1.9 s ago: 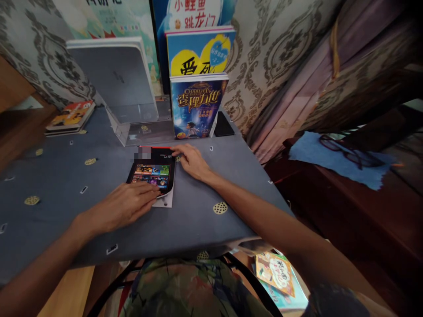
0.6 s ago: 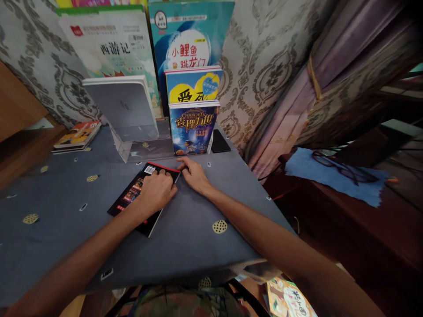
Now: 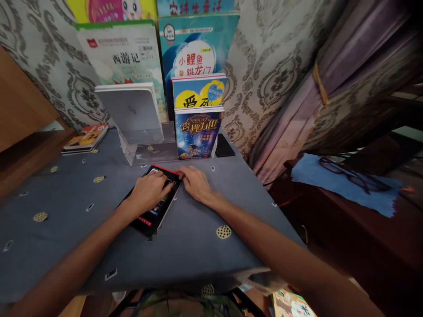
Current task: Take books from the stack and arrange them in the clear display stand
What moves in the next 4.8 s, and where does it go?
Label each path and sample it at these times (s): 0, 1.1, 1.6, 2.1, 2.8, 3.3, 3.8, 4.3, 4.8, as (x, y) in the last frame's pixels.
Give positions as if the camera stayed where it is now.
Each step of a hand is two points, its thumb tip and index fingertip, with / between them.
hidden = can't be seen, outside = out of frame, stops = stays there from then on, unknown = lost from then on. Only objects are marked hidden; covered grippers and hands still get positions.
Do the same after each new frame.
red folk culture magazine with black back cover: (151, 200) (165, 209) (166, 241) (162, 243) (150, 179) (128, 139) (113, 88) (125, 100) (129, 103)
left hand: (169, 183)/(164, 183) (136, 212)/(148, 199) (135, 270)/(149, 244) (131, 247)/(143, 223) (110, 173)/(126, 185) (89, 135)/(106, 149) unknown
right hand: (186, 177)/(175, 174) (173, 186)/(162, 180) (185, 253)/(167, 230) (202, 247)/(191, 225) (173, 190)/(171, 193) (154, 153)/(151, 157) (147, 99)/(143, 94) (151, 111)/(151, 110) (154, 116)/(151, 114)

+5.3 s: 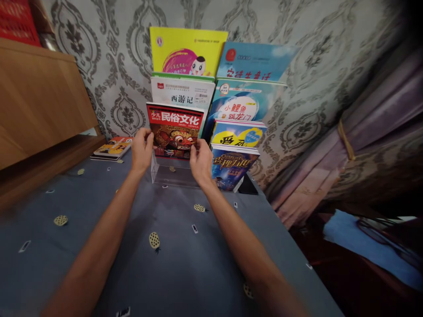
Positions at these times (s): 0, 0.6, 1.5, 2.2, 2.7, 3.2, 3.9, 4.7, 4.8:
red folk culture magazine with black back cover: (174, 133) (174, 141) (175, 144) stops
left hand: (155, 131)/(154, 136) (154, 139)/(156, 131) (156, 140)/(153, 119) (158, 134)/(158, 112) (156, 135)/(158, 124) unknown
right hand: (193, 146)/(190, 143) (190, 150)/(193, 139) (190, 153)/(192, 144) (188, 143)/(198, 122) (187, 140)/(199, 119) (186, 141)/(200, 118) (186, 142)/(198, 120) (190, 137)/(205, 122) (190, 137)/(203, 123)

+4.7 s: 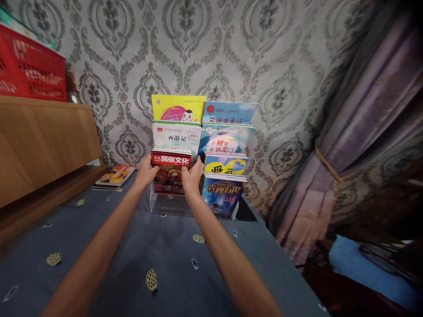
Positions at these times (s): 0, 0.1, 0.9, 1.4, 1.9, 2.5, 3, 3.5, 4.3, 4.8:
orange illustrated storybook: (115, 175) (115, 175) (115, 175) (115, 175) (115, 175) (115, 175) (118, 175) (117, 176) (116, 192) (118, 194)
right hand: (184, 167)/(197, 154) (184, 167)/(196, 155) (184, 167)/(194, 155) (185, 172)/(192, 156) (179, 190)/(184, 169) (159, 248)/(150, 238) stops

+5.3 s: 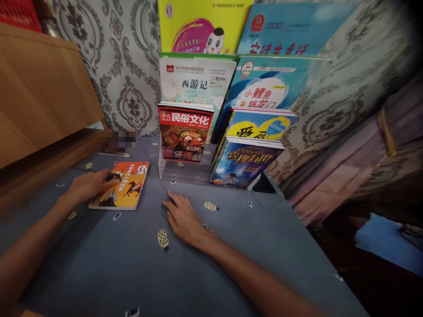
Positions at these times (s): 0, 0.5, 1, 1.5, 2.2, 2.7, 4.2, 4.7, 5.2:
orange illustrated storybook: (122, 184) (124, 193) (139, 223) (198, 243) (220, 253) (218, 249) (219, 234) (221, 237) (230, 242)
left hand: (120, 179)/(112, 177) (129, 174)/(127, 166) (143, 194)/(142, 181) (173, 203)/(172, 186) (178, 202)/(185, 187) (177, 202)/(186, 190) (182, 204)/(194, 205) (194, 212)/(209, 209) (204, 229)/(221, 232)
right hand: (168, 212)/(161, 205) (168, 212)/(161, 204) (177, 206)/(170, 192) (203, 210)/(195, 202) (181, 221)/(179, 203) (217, 218)/(209, 202) (213, 204)/(204, 192) stops

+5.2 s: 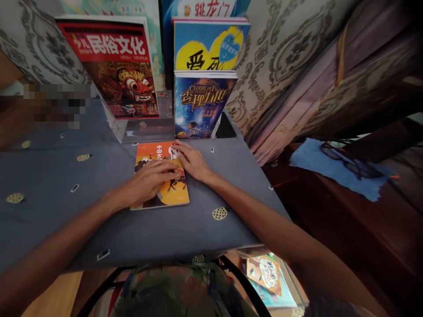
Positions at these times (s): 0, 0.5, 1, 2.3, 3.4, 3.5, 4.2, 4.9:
orange illustrated storybook: (160, 174) (160, 173) (160, 174) (151, 177) (149, 176) (150, 180) (162, 242) (154, 176)
left hand: (165, 178)/(182, 177) (153, 206)/(185, 201) (119, 216)/(145, 207) (151, 200)/(146, 177) (150, 205)/(149, 179) (151, 211)/(150, 182) (125, 276)/(149, 245) (136, 166)/(133, 160)
right hand: (176, 153)/(167, 147) (176, 154)/(168, 146) (176, 154)/(167, 147) (185, 167)/(181, 163) (163, 162)/(159, 150) (164, 168)/(162, 154) (203, 257)/(181, 239) (174, 153)/(178, 159)

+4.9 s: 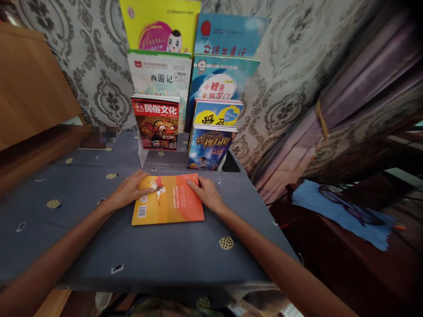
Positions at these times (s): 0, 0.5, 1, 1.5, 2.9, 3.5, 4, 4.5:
orange illustrated storybook: (168, 198) (167, 199) (167, 199) (165, 201) (158, 193) (168, 202) (166, 202) (163, 205)
left hand: (157, 187)/(153, 182) (171, 204)/(176, 194) (172, 209)/(175, 195) (159, 201)/(157, 183) (152, 181)/(148, 171) (180, 222)/(188, 210) (186, 175)/(187, 173) (181, 177)/(180, 179)
right hand: (187, 180)/(189, 186) (188, 185)/(187, 178) (158, 192)/(152, 185) (170, 196)/(170, 182) (183, 189)/(177, 181) (197, 173)/(178, 178) (194, 174)/(182, 179) (202, 170)/(194, 171)

